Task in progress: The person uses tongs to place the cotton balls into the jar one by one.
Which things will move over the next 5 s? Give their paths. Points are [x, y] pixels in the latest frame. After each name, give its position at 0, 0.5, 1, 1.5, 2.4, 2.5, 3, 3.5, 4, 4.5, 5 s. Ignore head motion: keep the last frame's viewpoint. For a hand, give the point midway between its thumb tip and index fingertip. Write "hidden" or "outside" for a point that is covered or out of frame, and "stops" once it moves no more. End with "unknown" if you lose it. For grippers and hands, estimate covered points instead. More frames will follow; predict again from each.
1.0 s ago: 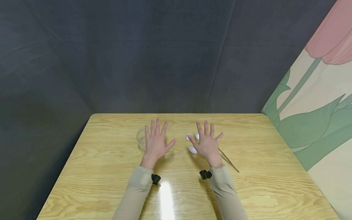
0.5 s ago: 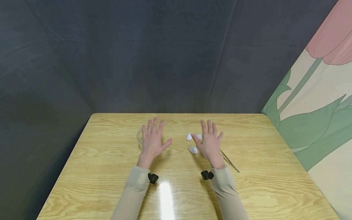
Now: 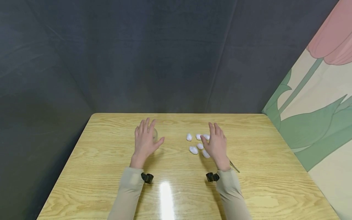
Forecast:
left hand: [164, 128] [158, 129] [152, 131] [147, 135] [149, 139] stops
right hand: [210, 130] [216, 132] [222, 136] [226, 142] [229, 154] [229, 155] [229, 159] [232, 158] [235, 155] [232, 157] [227, 160]

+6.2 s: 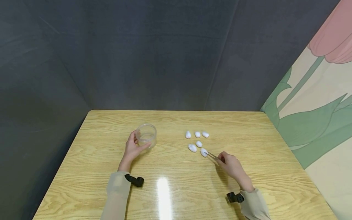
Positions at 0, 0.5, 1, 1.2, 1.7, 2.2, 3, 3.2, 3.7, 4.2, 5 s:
metal tweezers: [219, 160] [218, 161] [218, 159] [219, 159] [222, 157] [223, 155] [224, 149] [223, 147] [220, 143] [216, 140] [209, 136]
large white cotton ball: [204, 152] [203, 153] [204, 152] [204, 152] [206, 149] [208, 147] [209, 140] [208, 138] [205, 134] [200, 131] [193, 127]
right hand: [222, 160] [220, 161] [221, 160] [222, 159] [224, 158] [226, 156] [227, 149] [226, 147] [223, 143] [219, 140] [212, 136]

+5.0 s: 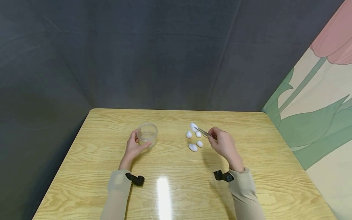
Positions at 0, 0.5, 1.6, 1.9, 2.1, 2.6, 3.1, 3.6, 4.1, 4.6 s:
metal tweezers: [210, 136] [204, 134] [190, 132] [187, 131] [186, 131] [181, 131] [175, 131] [170, 131] [166, 134] [164, 134]
large white cotton ball: [194, 127] [188, 125] [174, 125] [171, 124] [170, 124] [165, 124] [160, 124] [155, 125] [151, 128] [149, 130]
right hand: [213, 136] [207, 134] [193, 133] [190, 132] [189, 132] [184, 132] [179, 132] [174, 132] [169, 134] [168, 135]

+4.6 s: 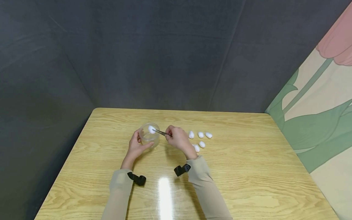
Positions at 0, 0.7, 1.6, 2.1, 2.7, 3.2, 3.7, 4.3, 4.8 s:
metal tweezers: [166, 134] [166, 135] [174, 137] [180, 137] [187, 138] [194, 139] [201, 140] [206, 142] [209, 145]
large white cotton ball: [152, 130] [153, 142] stops
right hand: [170, 135] [170, 137] [177, 138] [183, 139] [191, 140] [198, 140] [204, 142] [209, 144] [213, 146]

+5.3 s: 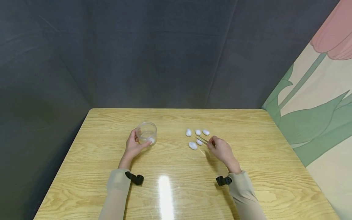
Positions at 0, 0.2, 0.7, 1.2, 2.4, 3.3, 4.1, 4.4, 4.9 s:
metal tweezers: [208, 143] [209, 144] [209, 146] [210, 147] [212, 143] [210, 137] [206, 135] [204, 134] [201, 133]
small white cotton ball: [199, 142] [199, 142] [199, 142] [200, 142] [200, 138] [198, 131] [193, 128] [192, 126] [188, 126]
right hand: [213, 145] [213, 145] [214, 146] [214, 148] [215, 144] [213, 139] [209, 135] [207, 134] [203, 133]

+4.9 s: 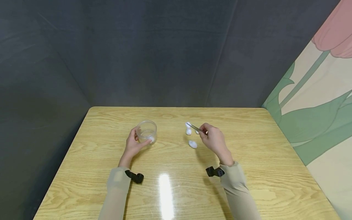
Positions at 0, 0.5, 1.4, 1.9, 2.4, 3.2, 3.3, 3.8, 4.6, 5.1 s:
metal tweezers: [201, 131] [197, 130] [189, 129] [184, 128] [180, 127] [172, 128] [171, 128] [165, 130] stops
small white cotton ball: [188, 125] [185, 124] [176, 123] [171, 122] [166, 122] [159, 123] [157, 123] [152, 125] [150, 129] [151, 131]
right hand: [203, 132] [200, 131] [191, 130] [187, 129] [182, 128] [174, 129] [173, 129] [168, 130] [165, 133] [167, 133]

